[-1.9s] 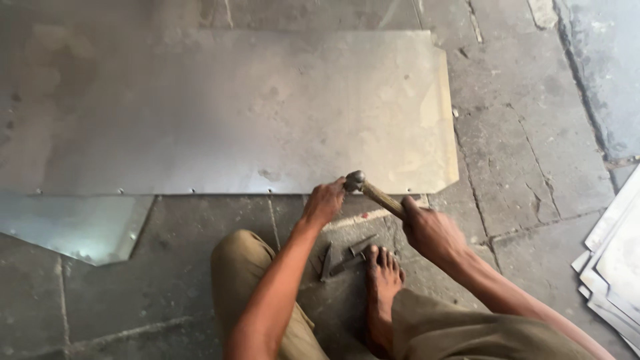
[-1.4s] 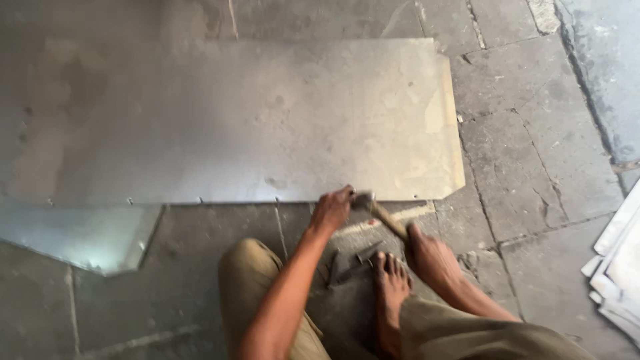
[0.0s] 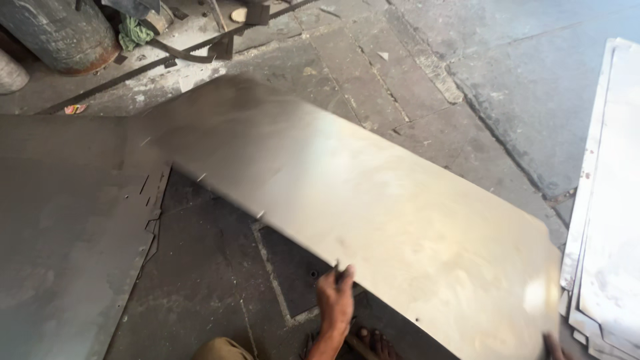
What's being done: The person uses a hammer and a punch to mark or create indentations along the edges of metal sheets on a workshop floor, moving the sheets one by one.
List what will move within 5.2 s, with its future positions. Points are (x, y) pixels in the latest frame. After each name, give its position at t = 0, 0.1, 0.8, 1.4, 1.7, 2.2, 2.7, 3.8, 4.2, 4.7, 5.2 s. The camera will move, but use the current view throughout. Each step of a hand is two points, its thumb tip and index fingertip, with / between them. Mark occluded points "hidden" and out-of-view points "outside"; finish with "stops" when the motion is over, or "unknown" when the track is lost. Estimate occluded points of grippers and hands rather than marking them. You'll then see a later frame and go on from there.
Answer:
long metal sheet with punched holes: (365, 205) (379, 216) (354, 177) (367, 195) (367, 190) (367, 190) (367, 190) (323, 199) (323, 193) stops
ball-peen hammer with wooden handle: (362, 349) (362, 349) (362, 349) (377, 351) (389, 304) (383, 278) (358, 293) (368, 347) (373, 313) (343, 295) (356, 315)
thin metal punch: (337, 270) (351, 258) (299, 267) (310, 280) (317, 269) (337, 278) (333, 281) (240, 294) (307, 289) (318, 288) (319, 287)
left hand: (348, 269)/(349, 283) (362, 254)/(356, 260) (309, 269)/(307, 283) (322, 280)/(322, 290) (317, 270)/(318, 268) (340, 279)/(337, 274) (335, 279)/(336, 275) (243, 283)/(249, 291) (312, 284)/(314, 281) (325, 287)/(323, 286) (320, 285)/(318, 279)
right hand: (542, 297)/(551, 312) (524, 312)/(532, 325) (347, 271)/(341, 276) outside (403, 343)/(412, 335) (403, 301)/(405, 292) (398, 315)/(403, 313) outside (391, 349)/(405, 346) (384, 300)/(392, 302) (384, 340)/(390, 330)

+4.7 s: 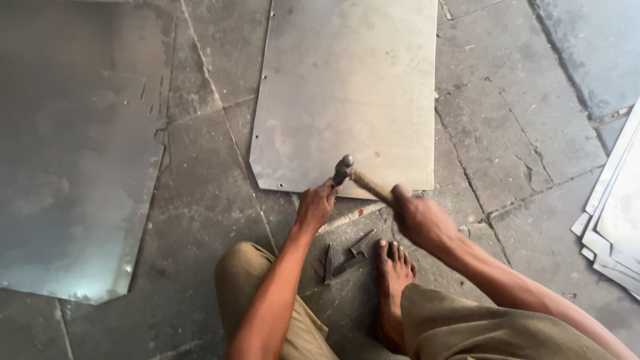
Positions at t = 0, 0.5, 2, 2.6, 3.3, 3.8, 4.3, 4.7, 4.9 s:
long metal sheet with punched holes: (350, 78) (350, 78) (310, 80) (292, 91) (296, 89) (295, 87) (299, 86) (307, 102) (314, 92)
ball-peen hammer with wooden handle: (366, 184) (371, 209) (381, 237) (364, 174) (370, 189) (379, 190) (447, 157) (465, 193) (429, 206)
thin metal punch: (333, 186) (331, 178) (297, 172) (269, 154) (273, 157) (277, 150) (282, 150) (296, 173) (300, 182)
left hand: (340, 185)/(337, 185) (335, 182)/(333, 178) (294, 175)/(299, 179) (292, 166)/(291, 180) (293, 170)/(291, 183) (291, 171)/(289, 184) (284, 170)/(287, 175) (304, 186)/(307, 190) (309, 186)/(310, 192)
right hand: (403, 192)/(410, 195) (394, 231)/(400, 223) (386, 258)/(396, 243) (376, 196)/(385, 195) (387, 206)/(396, 203) (397, 210)/(407, 209) (425, 183)/(433, 185) (434, 210)/(438, 211) (419, 237)/(430, 237)

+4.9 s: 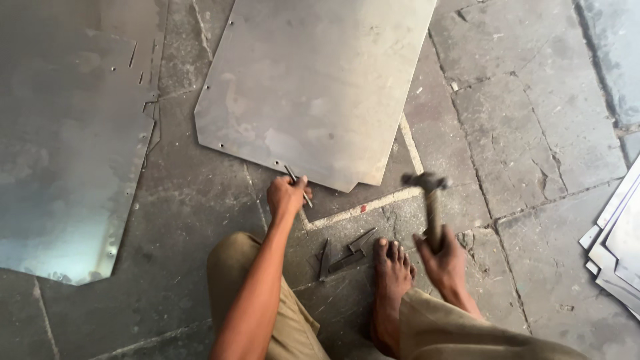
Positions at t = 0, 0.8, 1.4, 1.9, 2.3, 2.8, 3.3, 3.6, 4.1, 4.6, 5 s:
long metal sheet with punched holes: (320, 72) (325, 51) (325, 51) (326, 49) (334, 56) (332, 56) (335, 44) (337, 50) (339, 14) outside (382, 34)
ball-peen hammer with wooden handle: (431, 205) (383, 171) (379, 238) (395, 226) (619, 247) (459, 187) (384, 184) (420, 232) (416, 221) (416, 221) (413, 230)
thin metal punch: (298, 185) (337, 176) (316, 170) (293, 241) stops
left hand: (307, 173)/(307, 179) (345, 177)/(342, 175) (330, 180)/(328, 190) (319, 168)/(322, 173) (338, 160)/(333, 175) (340, 159)/(333, 175) (340, 159)/(334, 176) (235, 137)/(239, 160) (227, 93)/(224, 101) (423, 118)/(413, 125) (367, 177)/(354, 181)
right hand: (417, 236)/(428, 237) (415, 199)/(423, 195) (387, 267)/(394, 249) (399, 256)/(406, 245) (518, 211)/(497, 200) (428, 198)/(435, 199) (400, 216)/(412, 212) (420, 243)/(430, 234) (348, 176)/(360, 135) (325, 176)/(326, 156) (413, 258)/(432, 243)

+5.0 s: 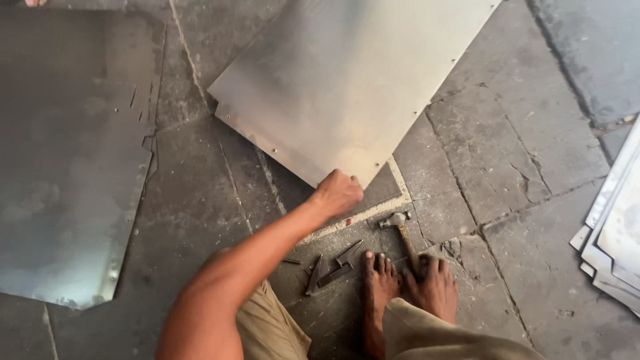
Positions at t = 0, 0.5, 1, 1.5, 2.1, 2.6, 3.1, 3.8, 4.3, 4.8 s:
long metal sheet with punched holes: (360, 60) (351, 79) (352, 79) (364, 61) (368, 50) (367, 49) (362, 50) (360, 57) (375, 46) (324, 74)
ball-peen hammer with wooden handle: (406, 243) (513, 167) (408, 188) (407, 199) (360, 206) (355, 193) (344, 144) (355, 173) (420, 244) (397, 181)
left hand: (356, 194)/(344, 198) (308, 184)/(299, 201) (310, 186)/(303, 203) (318, 187)/(318, 207) (310, 178)/(304, 194) (312, 176)/(309, 196) (274, 153)/(267, 168) (291, 164)/(286, 170) (333, 183)/(335, 190) (237, 210)/(224, 219)
right hand: (407, 271)/(425, 255) (471, 204)/(473, 208) (419, 224)/(429, 221) (413, 226)/(424, 227) (379, 222)/(390, 218) (374, 216)/(386, 212) (348, 164)/(340, 162) (372, 200)/(385, 197) (414, 274)/(425, 274) (408, 224)/(418, 225)

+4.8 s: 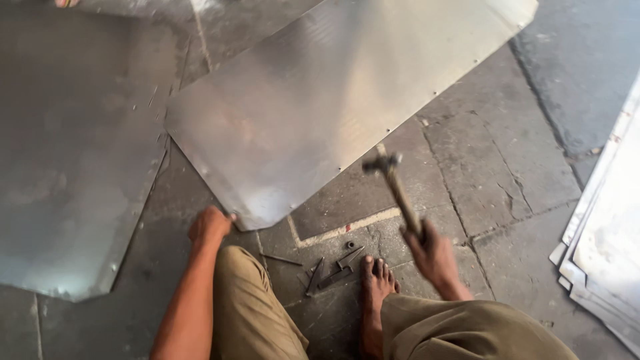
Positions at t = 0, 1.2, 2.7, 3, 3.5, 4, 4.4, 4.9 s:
long metal sheet with punched holes: (335, 90) (322, 93) (271, 124) (265, 133) (269, 133) (263, 124) (228, 120) (208, 136)
ball-peen hammer with wooden handle: (397, 191) (373, 207) (333, 203) (453, 132) (406, 166) (408, 206) (370, 210) (350, 213)
left hand: (239, 212)/(225, 220) (236, 213)/(224, 230) (278, 202)/(292, 215) (277, 204)/(291, 216) (273, 206)/(284, 216) (249, 195)/(266, 202) (162, 205)/(173, 223) (272, 203)/(275, 223)
right hand: (406, 231)/(415, 232) (387, 236)/(398, 237) (359, 220)/(367, 217) (416, 181)/(422, 177) (409, 206)/(420, 204) (413, 238)/(424, 241) (388, 244)/(400, 246) (375, 228)/(380, 228)

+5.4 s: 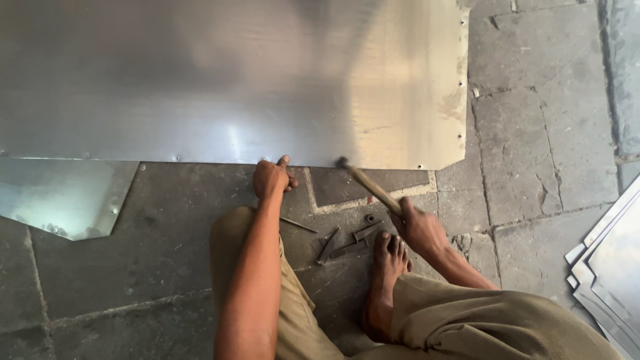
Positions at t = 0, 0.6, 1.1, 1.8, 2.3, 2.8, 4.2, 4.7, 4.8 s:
long metal sheet with punched holes: (225, 70) (199, 54) (172, 53) (217, 46) (229, 71) (264, 79) stops
ball-peen hammer with wooden handle: (367, 183) (417, 177) (405, 181) (398, 218) (603, 235) (567, 198) (559, 148) (445, 157) (576, 244)
thick tapered chisel: (328, 246) (328, 246) (328, 246) (328, 246) (328, 246) hidden (337, 152) (316, 153) (322, 187)
left hand: (286, 158)/(284, 171) (231, 141)/(245, 147) (277, 145)/(286, 151) (265, 141)/(269, 147) (271, 148)/(271, 163) (337, 238)/(343, 239) (344, 156)/(338, 155) (325, 161)/(320, 163) (325, 194)/(319, 192)
right hand: (393, 211)/(401, 209) (420, 217)/(434, 218) (409, 226)/(416, 225) (401, 255)/(404, 252) (520, 225)/(525, 204) (499, 196)/(496, 176) (494, 193)/(490, 190) (433, 201)/(443, 202) (465, 214)/(462, 206)

